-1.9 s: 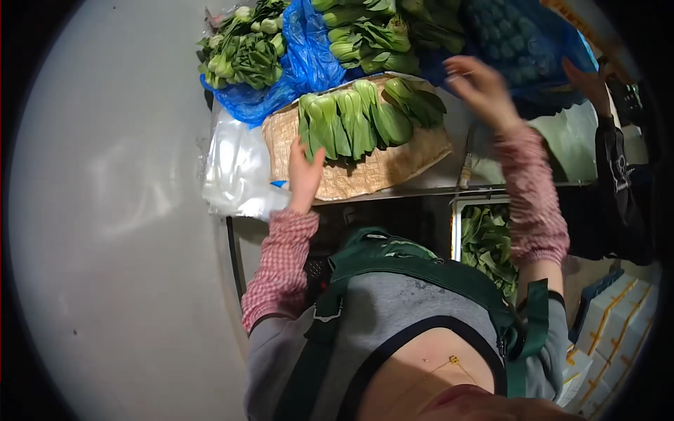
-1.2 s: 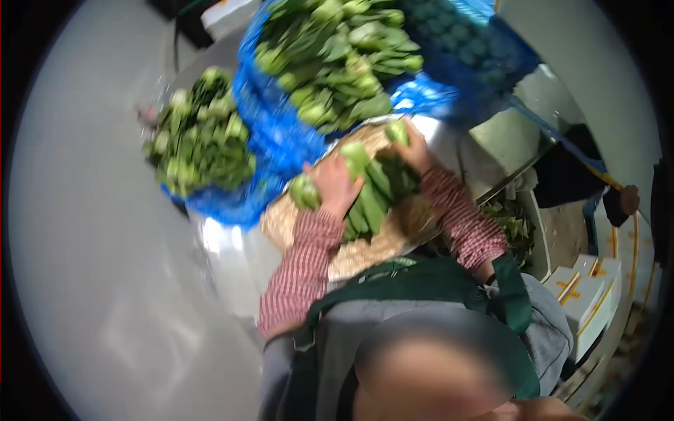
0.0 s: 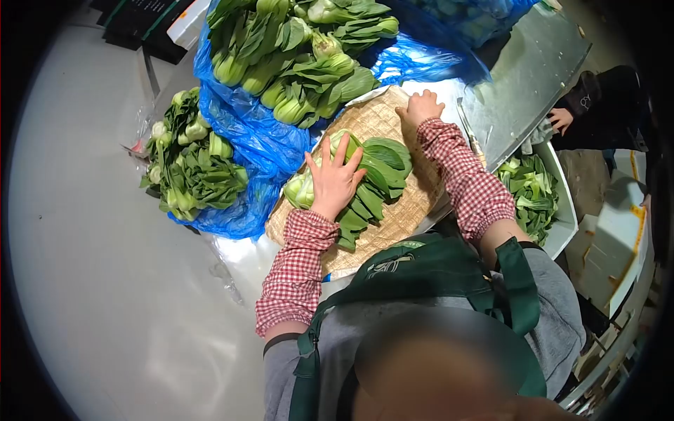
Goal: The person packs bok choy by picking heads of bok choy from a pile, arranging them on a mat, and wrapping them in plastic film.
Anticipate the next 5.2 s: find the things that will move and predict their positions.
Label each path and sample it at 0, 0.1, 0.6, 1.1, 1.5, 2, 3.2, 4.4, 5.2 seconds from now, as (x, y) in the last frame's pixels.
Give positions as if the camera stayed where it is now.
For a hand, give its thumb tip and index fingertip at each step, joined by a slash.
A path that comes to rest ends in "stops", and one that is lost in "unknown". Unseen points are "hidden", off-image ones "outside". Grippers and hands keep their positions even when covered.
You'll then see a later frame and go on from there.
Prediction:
bunch of bok choy: (358, 184) (355, 183) (346, 202) (334, 197) (325, 200) (322, 178) (379, 149) hidden hidden
tan and white woven mat: (363, 189) (361, 190) (351, 210) (344, 208) (342, 202) (349, 190) (396, 168) (399, 144) (496, 147)
left hand: (360, 171)/(360, 150) (358, 169)/(359, 147) (320, 192)/(282, 176) (287, 228)/(267, 234) (283, 220)/(283, 219) (308, 205)/(303, 204) (357, 174)/(365, 188) (302, 247)/(299, 242) (303, 264)/(288, 256)
right hand: (406, 104)/(412, 91) (400, 104)/(406, 93) (346, 179)/(320, 174) (337, 189)/(337, 180) (316, 211)/(330, 179) (313, 197)/(329, 175) (400, 126)/(390, 118) (385, 119)/(388, 123) (534, 123)/(525, 119)

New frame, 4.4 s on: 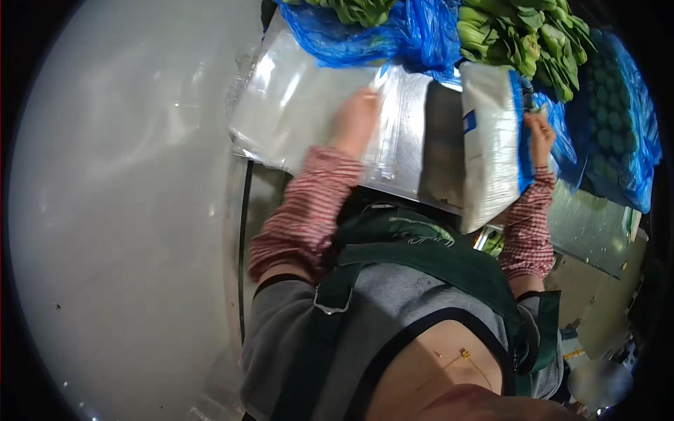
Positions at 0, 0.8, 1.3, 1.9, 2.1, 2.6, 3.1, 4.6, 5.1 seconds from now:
bunch of bok choy: hidden hidden hidden (592, 244) (587, 238) (571, 187) (497, 165) (512, 142) (539, 150)
tan and white woven mat: (492, 142) (543, 222) (546, 236) (546, 241) (545, 243) (538, 217) (493, 204) (503, 198) (512, 175)
clear plastic bag: (316, 111) (317, 115) (337, 103) (435, 111) (444, 114) (431, 115) (435, 120) (499, 116) (552, 126)
left hand: (376, 103)/(377, 98) (342, 121)/(338, 102) (244, 40)/(272, 30) (448, 134)/(462, 124) (444, 137)/(452, 122) (445, 127)/(445, 128) (479, 123)/(468, 114) (485, 149)/(494, 139) (523, 201)/(548, 193)
right hand: (527, 115)/(525, 119) (588, 232)/(585, 224) (587, 251)/(583, 255) (579, 254)/(573, 261) (572, 250)/(568, 257) (552, 223)/(555, 230) (486, 202)/(493, 205) (507, 170)/(512, 167) (523, 173)/(525, 175)

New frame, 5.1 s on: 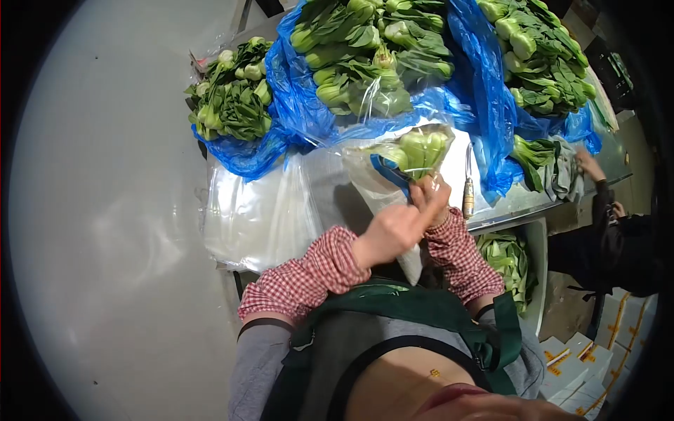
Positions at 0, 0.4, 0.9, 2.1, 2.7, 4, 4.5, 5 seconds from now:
bunch of bok choy: (413, 154) (403, 144) (396, 137) (420, 137) hidden (356, 164) (347, 158) (344, 115)
tan and white woven mat: (398, 195) (375, 190) (375, 198) (398, 201) (360, 188) (442, 86) (457, 110) (457, 110)
clear plastic bag: (384, 132) (392, 108) (372, 144) (404, 149) (328, 188) (356, 173) (345, 161) (345, 123)
left hand: (408, 214)/(426, 191) (301, 150)/(332, 130) (355, 191)/(382, 189) (363, 179)/(380, 166) (303, 192)/(343, 190) (305, 172)/(306, 152) (308, 162)/(314, 140) (304, 139)/(323, 134)
right hand: (409, 186)/(413, 185) (416, 196)/(417, 200) (394, 147)/(398, 152) (416, 161)/(419, 160) (333, 152)/(352, 145) (465, 129)/(462, 115) (390, 151)/(375, 130) (404, 121)/(404, 122)

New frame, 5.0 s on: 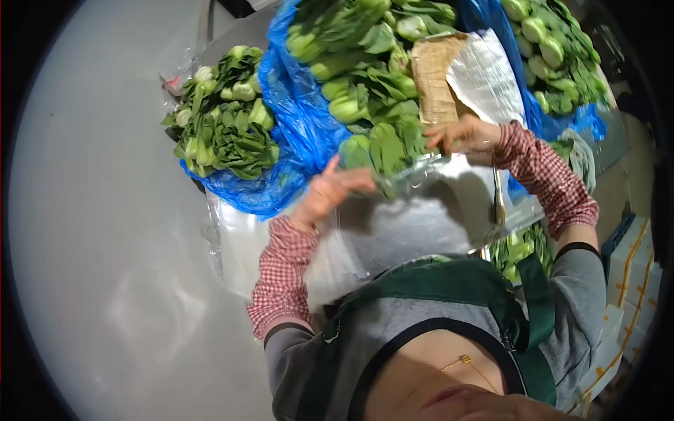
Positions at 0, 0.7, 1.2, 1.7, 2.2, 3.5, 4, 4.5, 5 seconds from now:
bunch of bok choy: (388, 153) (411, 206) (417, 207) (415, 209) (415, 212) (403, 208) (405, 211) (401, 206) (395, 200)
clear plastic bag: (390, 163) (410, 214) (417, 214) (414, 214) (412, 215) (405, 215) (405, 211) (401, 206) (395, 200)
thin white backing strip: hidden (428, 266) (421, 253) (479, 287) hidden hidden hidden hidden hidden
left hand: (350, 193)/(367, 180) (393, 268)/(413, 256) (399, 274)/(415, 268) (399, 277)/(416, 270) (397, 280)/(417, 273) (391, 277)/(411, 271) (394, 261)/(400, 252) (363, 253)/(376, 240) (360, 243)/(370, 241)
right hand: (452, 154)/(451, 153) (468, 257)/(462, 253) (428, 257)/(431, 253) (496, 290)/(497, 289) (529, 293)/(531, 283) (469, 233)/(449, 235) (475, 211)/(465, 217) (460, 175)/(452, 185) (444, 161)/(441, 173)

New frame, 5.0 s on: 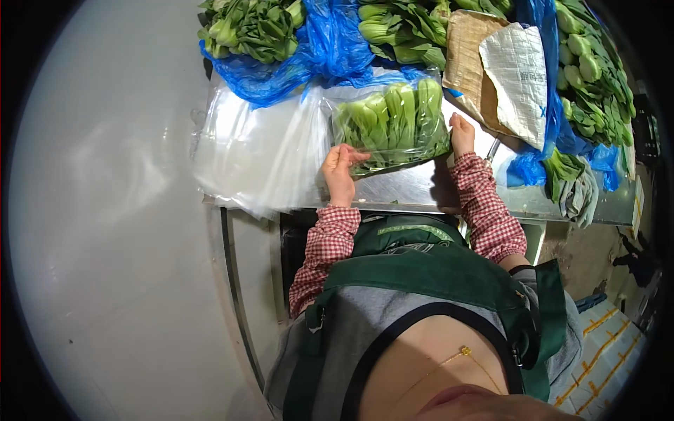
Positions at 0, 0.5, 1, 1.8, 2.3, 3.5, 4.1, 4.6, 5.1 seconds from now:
bunch of bok choy: (391, 124) (386, 126) (387, 127) (385, 123) (385, 120) (377, 121) (371, 111) (374, 111) (377, 111)
clear plastic bag: (391, 124) (386, 124) (388, 125) (385, 123) (385, 120) (377, 121) (371, 111) (374, 111) (377, 111)
left hand: (340, 146)/(351, 151) (341, 139)/(339, 143) (331, 127)/(323, 125) (371, 156)/(368, 138) (368, 149)/(362, 142) (330, 139)/(332, 139) (335, 144)/(332, 143) (329, 123)/(324, 128) (341, 116)/(332, 91)
right hand: (452, 114)/(446, 126) (437, 124)/(444, 130) (440, 122)/(448, 119) (424, 136)/(431, 120) (411, 145)/(413, 133) (405, 128)/(411, 121) (341, 132)/(347, 125) (351, 122)/(359, 116) (350, 161)/(345, 134)

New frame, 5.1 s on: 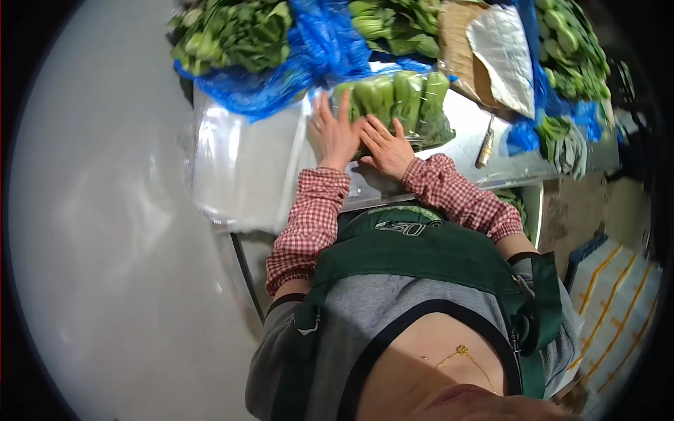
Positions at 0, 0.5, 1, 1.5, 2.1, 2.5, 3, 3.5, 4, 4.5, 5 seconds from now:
bunch of bok choy: (394, 107) (396, 111) (403, 104) (564, 129) (610, 129) (610, 125) (607, 134) stops
tan and white woven mat: (487, 58) (487, 58) (487, 58) (487, 58) (487, 58) (487, 58) (487, 58) (484, 53) (485, 58) (404, 122) (423, 121)
clear plastic bag: (394, 107) (396, 111) (403, 104) (564, 129) (610, 129) (610, 125) (607, 134) stops
wooden-handled knife: (487, 145) (487, 145) (487, 145) (487, 145) (487, 145) (514, 138) (520, 134) (569, 154) (569, 154) (569, 154) (598, 143)
left hand: (358, 117)/(345, 93) (350, 114)/(321, 91) (363, 98)/(346, 90) (526, 128)/(509, 103) (487, 141)/(472, 127) (494, 147)/(485, 140) (475, 150)/(467, 148) (457, 80)/(455, 90) (383, 108)/(379, 114) (350, 165)/(340, 152) (443, 189)/(459, 168)
right hand: (372, 159)/(364, 134) (465, 126)/(472, 116) (422, 115)/(423, 114) (586, 152)/(580, 141) (611, 134)/(616, 138) (609, 129)/(619, 131) (532, 142)/(533, 131) (505, 94)/(502, 81) (577, 121)/(577, 116) (488, 167)/(505, 158) (519, 149)/(528, 133)

